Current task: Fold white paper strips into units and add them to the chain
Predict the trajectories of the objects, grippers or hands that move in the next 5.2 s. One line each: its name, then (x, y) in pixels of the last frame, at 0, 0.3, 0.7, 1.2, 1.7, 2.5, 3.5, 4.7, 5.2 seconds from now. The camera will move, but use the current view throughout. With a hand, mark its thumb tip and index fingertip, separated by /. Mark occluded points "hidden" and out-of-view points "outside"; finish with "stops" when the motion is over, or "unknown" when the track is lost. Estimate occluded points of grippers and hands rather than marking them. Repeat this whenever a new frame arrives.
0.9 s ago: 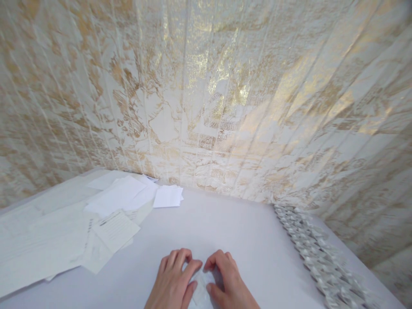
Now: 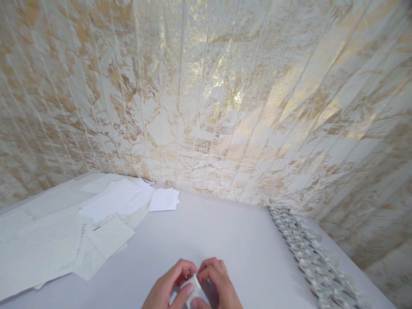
small folded white paper piece: (196, 290) (198, 292) (199, 297) (199, 300) (198, 308) outside (198, 286) (194, 276) (198, 299)
right hand: (193, 302)/(197, 290) (208, 282)/(206, 290) (203, 299)/(198, 292) (211, 296)/(205, 298) (210, 292)/(208, 294) (212, 295)/(203, 284) (204, 297)/(199, 287) (200, 285)/(199, 274) (200, 291)/(201, 301)

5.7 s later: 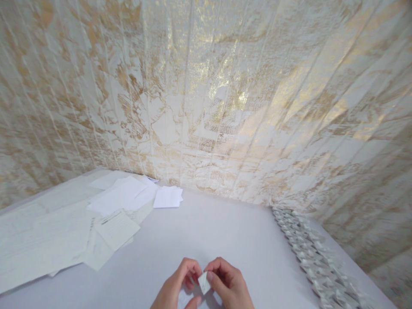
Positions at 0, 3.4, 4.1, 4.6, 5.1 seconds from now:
right hand: (205, 272)/(204, 278) (204, 281)/(204, 279) unknown

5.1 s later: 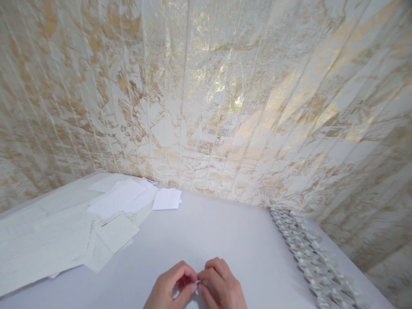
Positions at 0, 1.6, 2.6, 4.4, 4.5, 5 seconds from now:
right hand: (201, 284)/(196, 284) (200, 277)/(199, 284) (206, 291)/(201, 272) (207, 286)/(201, 271) (207, 288)/(200, 272) (207, 288)/(198, 275)

